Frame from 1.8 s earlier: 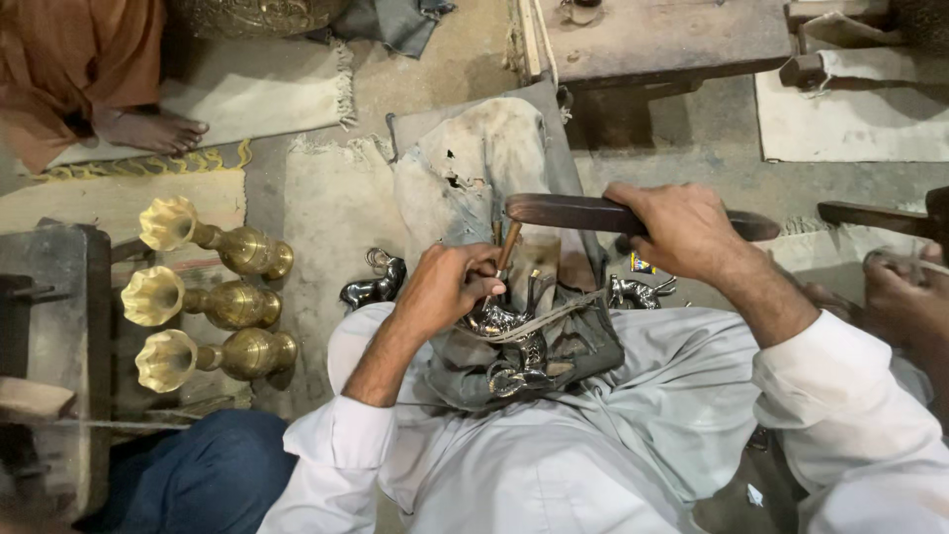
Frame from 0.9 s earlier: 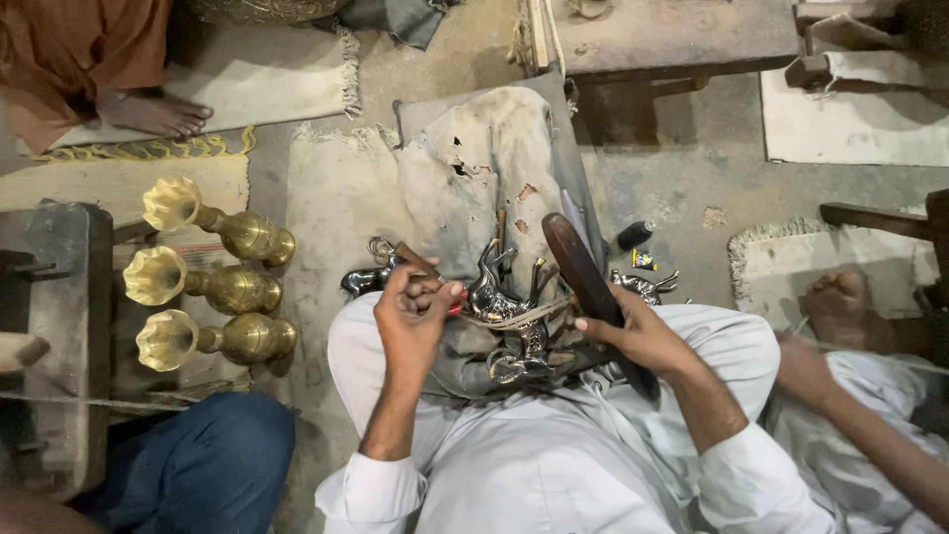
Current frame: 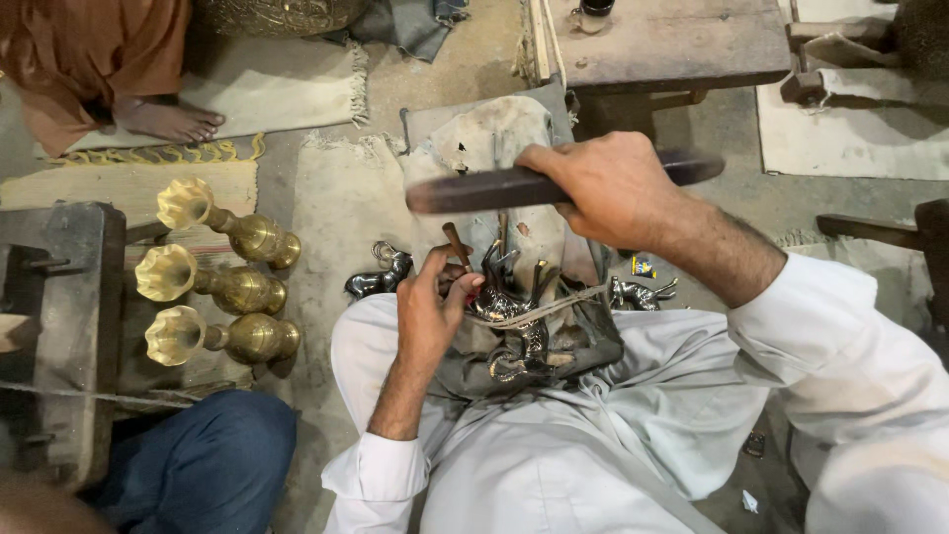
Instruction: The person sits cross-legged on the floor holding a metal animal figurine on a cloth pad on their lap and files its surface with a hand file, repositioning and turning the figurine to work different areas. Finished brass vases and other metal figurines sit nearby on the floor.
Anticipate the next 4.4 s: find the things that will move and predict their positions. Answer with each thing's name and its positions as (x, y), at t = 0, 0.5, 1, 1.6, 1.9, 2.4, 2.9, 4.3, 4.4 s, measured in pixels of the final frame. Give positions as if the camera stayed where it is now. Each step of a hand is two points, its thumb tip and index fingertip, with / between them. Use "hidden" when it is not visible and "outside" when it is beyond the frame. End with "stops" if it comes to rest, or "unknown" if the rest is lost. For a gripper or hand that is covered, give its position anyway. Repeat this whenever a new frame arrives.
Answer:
dark wooden striking stick: (565, 181) (595, 192) (605, 169) (644, 213) (644, 225) (606, 184) (563, 170) (574, 177) (591, 160)
small metal chisel: (463, 258) (448, 264) (472, 261) (501, 268) (482, 264) (469, 264) (451, 276) (449, 286) (441, 284)
left hand: (481, 268)/(467, 245) (473, 268)/(457, 249) (487, 274)/(470, 247) (498, 292)/(494, 258) (490, 283)/(478, 253) (486, 271)/(472, 246) (478, 272)/(453, 263) (480, 274)/(457, 275) (463, 272)/(438, 268)
right hand: (561, 203)/(529, 169) (588, 213)/(556, 187) (599, 192)/(565, 164) (636, 234)/(611, 194) (639, 251)/(619, 205) (589, 198)/(560, 164) (535, 184)/(506, 167) (538, 196)/(512, 184) (539, 196)/(527, 182)

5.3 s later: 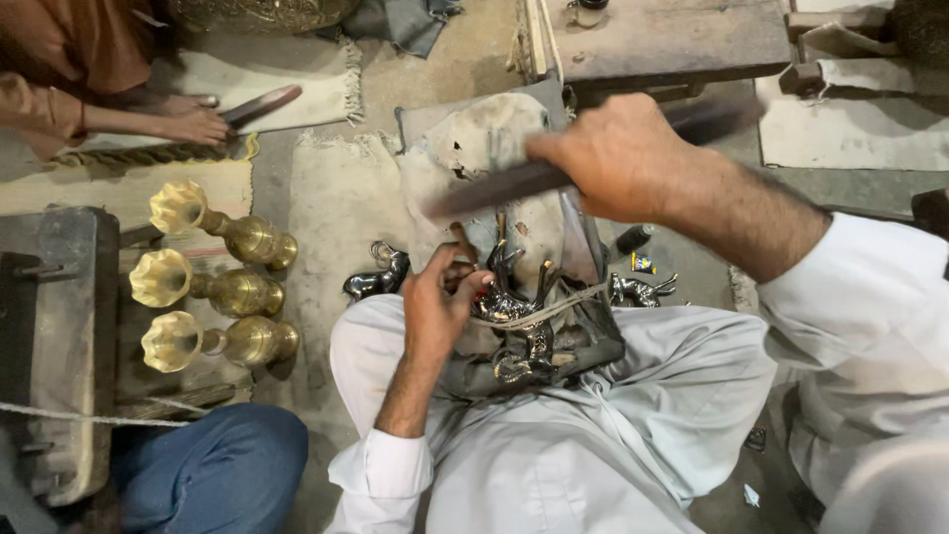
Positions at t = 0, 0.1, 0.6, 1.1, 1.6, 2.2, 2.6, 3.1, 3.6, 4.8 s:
dark wooden striking stick: (593, 160) (613, 153) (642, 210) (627, 228) (599, 185) (646, 215) (629, 234) (565, 199) (550, 184) (646, 231)
small metal chisel: (470, 257) (480, 251) (502, 251) (457, 265) (472, 265) (493, 259) (445, 264) (449, 273) (443, 295) (507, 266)
left hand: (493, 262)/(475, 246) (498, 265)/(483, 240) (502, 280)/(503, 246) (477, 278)/(462, 262) (486, 279)/(467, 253) (501, 288)/(493, 253) (467, 277)/(452, 255) (470, 276)/(454, 263) (475, 279)/(450, 280) (505, 288)/(505, 256)
right hand: (581, 174)/(545, 148) (600, 176)/(567, 147) (639, 239)/(636, 199) (620, 255)/(622, 222) (602, 204)/(570, 173) (635, 238)/(624, 193) (636, 262)/(621, 222) (565, 211)/(539, 180) (506, 213)/(481, 193) (648, 252)/(636, 210)

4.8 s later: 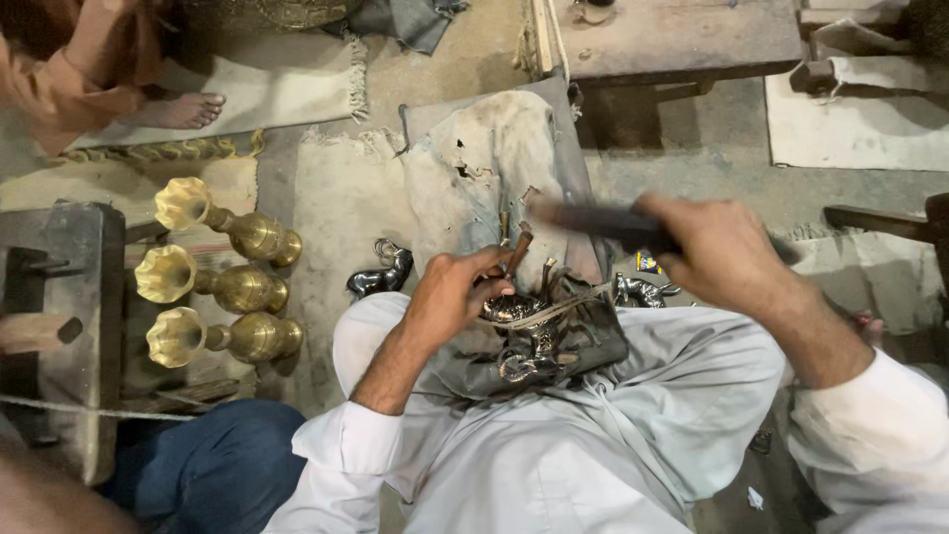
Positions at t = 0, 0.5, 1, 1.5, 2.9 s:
dark wooden striking stick: (652, 230) (652, 267) (630, 420) (597, 424) (597, 424)
small metal chisel: (512, 264) (437, 257) (409, 339) (413, 337) (431, 288)
loop of beige rope: (540, 316) (540, 316) (540, 316) (501, 323) (510, 283)
left hand: (509, 286)/(509, 254) (455, 275)/(444, 256) (436, 333)/(439, 311) (444, 326)/(440, 318) (474, 273)/(456, 271)
right hand: (654, 251)/(642, 209) (646, 294)/(649, 259) (599, 395)/(606, 362) (532, 336)/(538, 305) (536, 292)/(544, 288)

